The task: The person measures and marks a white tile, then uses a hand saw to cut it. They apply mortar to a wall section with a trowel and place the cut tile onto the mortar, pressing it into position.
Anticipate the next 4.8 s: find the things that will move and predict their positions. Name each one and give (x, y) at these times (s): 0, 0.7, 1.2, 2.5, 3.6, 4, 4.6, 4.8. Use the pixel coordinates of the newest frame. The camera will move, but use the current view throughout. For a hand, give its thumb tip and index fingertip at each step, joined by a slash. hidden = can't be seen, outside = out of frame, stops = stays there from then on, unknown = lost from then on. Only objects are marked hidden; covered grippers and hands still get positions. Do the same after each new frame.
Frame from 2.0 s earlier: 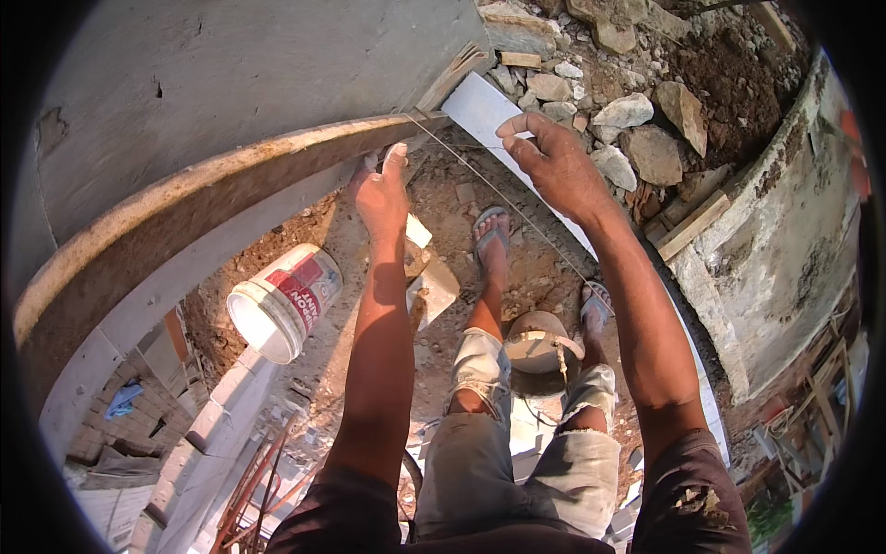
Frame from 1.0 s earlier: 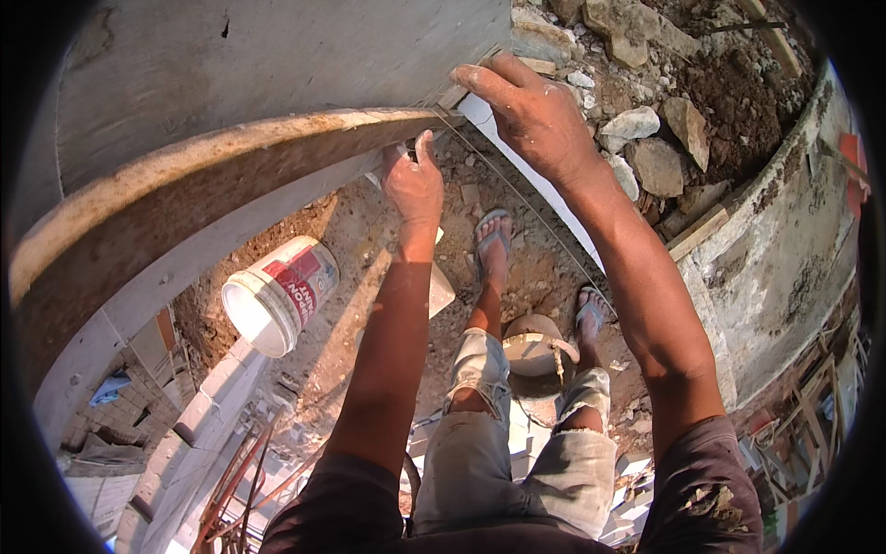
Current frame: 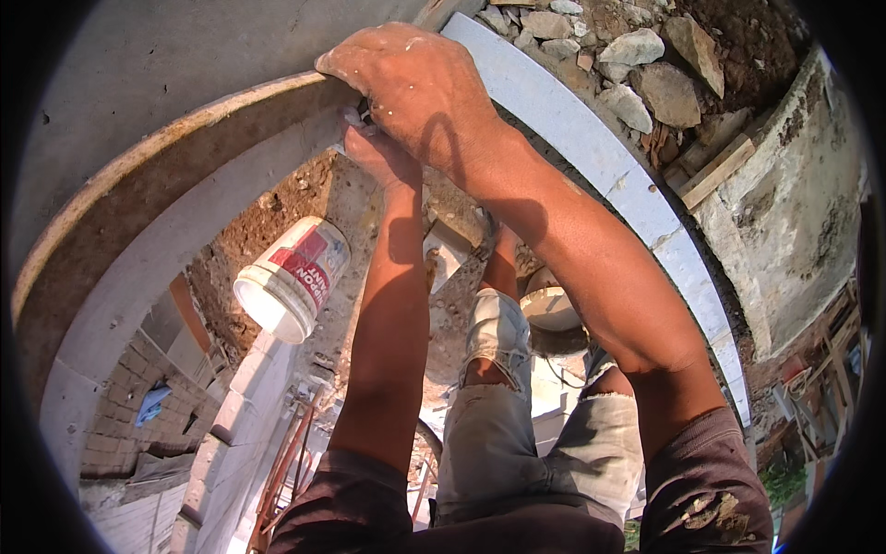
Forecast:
left hand: (388, 95)/(368, 97) (385, 82)/(386, 109) (377, 82)/(382, 111) unknown
right hand: (362, 80)/(327, 55) (282, 165)/(291, 158) (390, 239)/(402, 237) (527, 236)/(525, 203) (587, 454)/(580, 444) (638, 479)/(627, 451) (654, 447)/(649, 439) (673, 439)/(667, 431)

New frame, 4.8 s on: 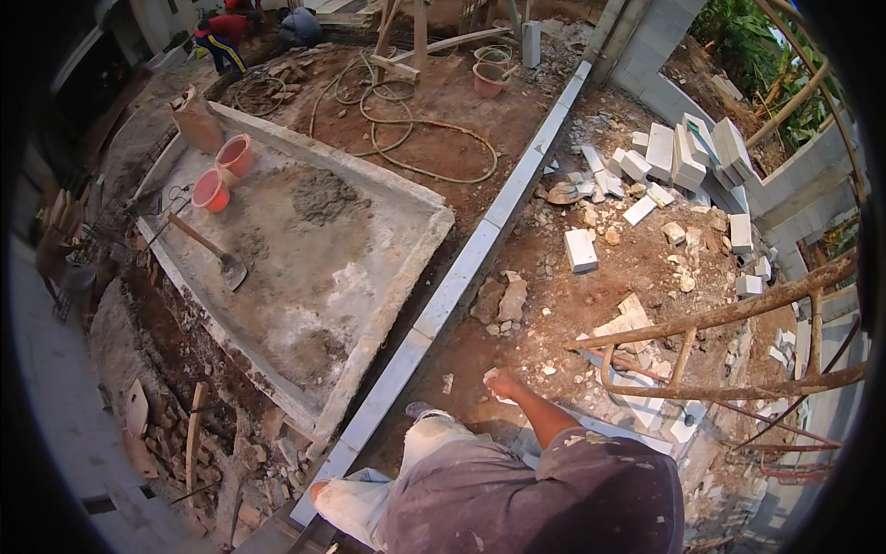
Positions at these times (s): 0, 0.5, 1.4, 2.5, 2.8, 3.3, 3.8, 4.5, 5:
left hand: (318, 543)/(313, 543) (364, 504)/(358, 499) outside outside outside (391, 413)/(380, 414) (373, 330)/(370, 334) (433, 235)/(426, 245) (467, 239)/(467, 251)
right hand: (482, 382)/(484, 385) (496, 376)/(496, 378) (366, 389)/(366, 384) (450, 350)/(447, 343) (536, 335)/(538, 334) (541, 301)/(538, 298) (572, 361)/(569, 365) (602, 255)/(600, 258) (562, 112)/(559, 116)

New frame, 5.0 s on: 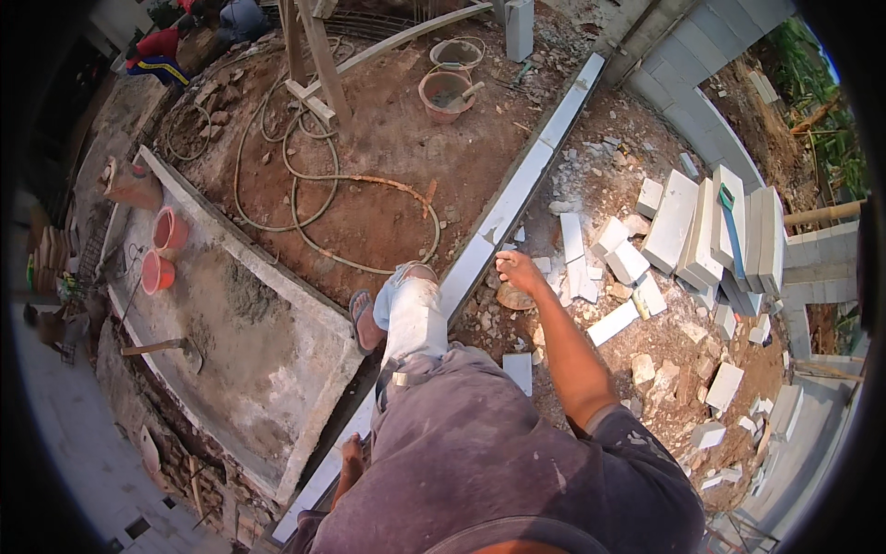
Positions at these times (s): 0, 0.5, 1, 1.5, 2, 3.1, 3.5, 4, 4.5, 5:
white lightweight concrete block: (519, 29) (519, 29) (519, 29) (519, 29) (519, 29) (519, 39) (511, 40) (495, 88) (503, 109) (506, 114)
left hand: (354, 430)/(358, 433) (261, 178)/(263, 181) (395, 86)/(391, 90) (427, 64)/(427, 72) (458, 59)/(455, 67) (570, 57)/(568, 71) (539, 38)/(534, 47) (531, 60)/(528, 74) (503, 83)/(516, 110) (504, 93)/(516, 120)
right hand: (497, 263)/(497, 258) (504, 229)/(500, 231) (507, 228)/(509, 233) (589, 71)/(588, 74) (548, 40)/(547, 41) (535, 24)/(514, 19) (534, 23)/(514, 18) (520, 58)/(496, 55) (505, 74)/(487, 79) (468, 87)/(473, 92)

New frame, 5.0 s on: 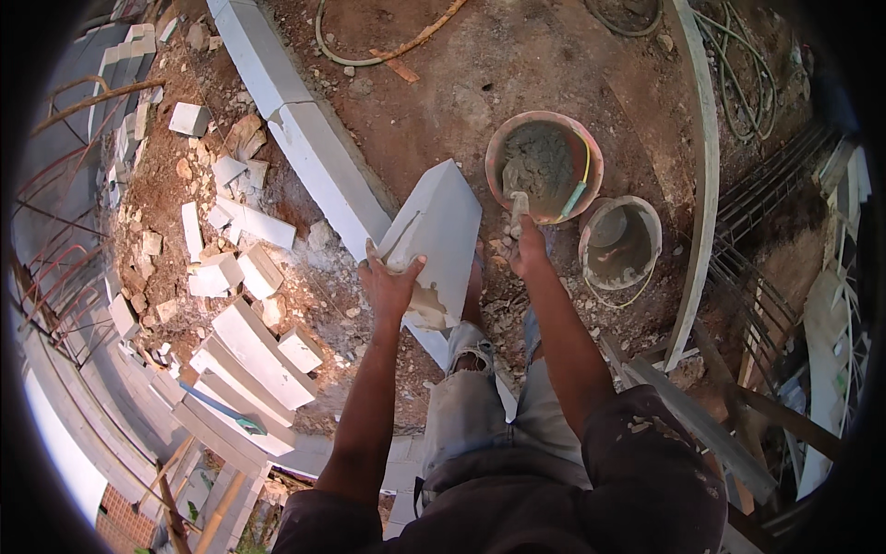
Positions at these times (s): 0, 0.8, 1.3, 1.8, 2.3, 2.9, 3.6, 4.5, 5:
white lightweight concrete block: (432, 242) (433, 241) (445, 253) (415, 312) (319, 293) (190, 259) (170, 163) (117, 119) (117, 81)
mortar trowel with wooden handle: (518, 183) (609, 207) (655, 319) (701, 262) (586, 52) outside outside hidden hidden
left hand: (427, 259)/(368, 242) (428, 232)/(410, 235) (448, 302)/(413, 263) (429, 384)/(387, 345) (368, 386)/(353, 374) (126, 319)/(143, 310) (127, 166)/(140, 184) (87, 131)/(92, 142) (101, 60)/(107, 72)
right hand: (522, 216)/(512, 218) (614, 213)/(592, 215) (655, 325)/(651, 336) (701, 277)/(706, 290) (618, 79)/(640, 92) outside outside unknown

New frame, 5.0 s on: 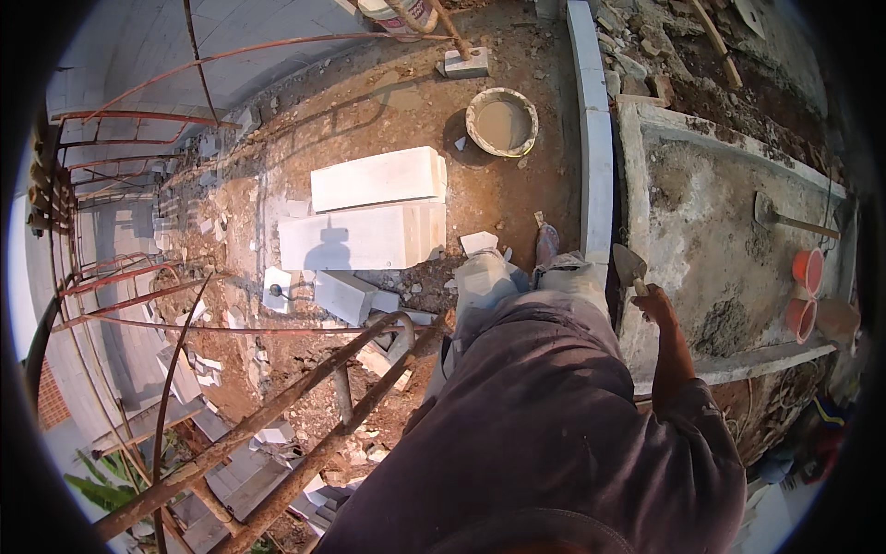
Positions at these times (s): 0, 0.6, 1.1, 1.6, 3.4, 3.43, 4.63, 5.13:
white lightweight concrete block: (442, 367) (445, 206) (378, 162) (365, 147) (364, 149) (367, 145) (356, 162) (358, 162)
mortar trowel with wooden handle: (630, 267) (624, 134) (566, 86) (538, 142) (538, 78) (543, 69) (584, 17) (581, 27)
left hand: (463, 377)/(441, 361) (447, 254)/(423, 228) (357, 185)/(349, 167) (332, 137)/(320, 127) (299, 118)/(302, 129) (301, 115)/(304, 126) (285, 121)/(283, 136) (283, 121)/(286, 134)
right hand: (633, 297)/(640, 293) (640, 165)/(644, 156) (586, 105)/(592, 105) (547, 154)/(556, 156) (545, 99)/(544, 103) (551, 89)/(549, 93) (584, 35)/(593, 33) (579, 49)/(589, 46)

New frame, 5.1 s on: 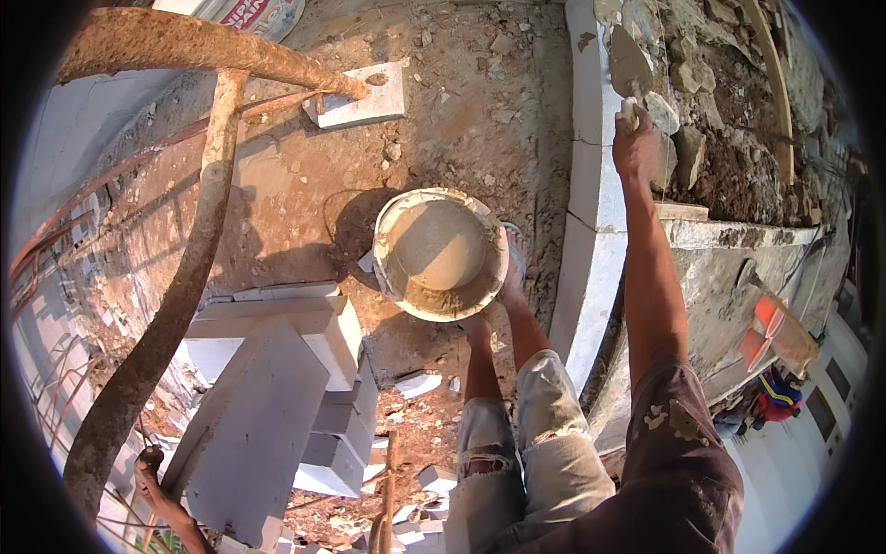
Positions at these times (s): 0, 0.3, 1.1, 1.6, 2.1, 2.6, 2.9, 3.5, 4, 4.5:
mortar trowel with wooden handle: (630, 69) (468, 254) (575, 177) (631, 144) (645, 89) (632, 122) (633, 145) (437, 242) (554, 238) (624, 202)
left hand: (138, 464)/(149, 453) (136, 464)/(147, 452) (135, 450)/(144, 440) (131, 453)/(139, 440) (127, 452)/(133, 439) (135, 459)/(138, 446) (133, 458)/(138, 445) (130, 455)/(137, 443) (133, 456)/(144, 447) (127, 455)/(135, 444)
right hand: (616, 122)/(632, 113) (503, 306)/(508, 282) (578, 245)/(577, 231) (614, 187)/(631, 179) (625, 129)/(643, 119) (609, 173)/(628, 161) (602, 203)/(620, 188) (451, 288)/(456, 270) (566, 308)/(564, 295) (610, 254)/(621, 247)

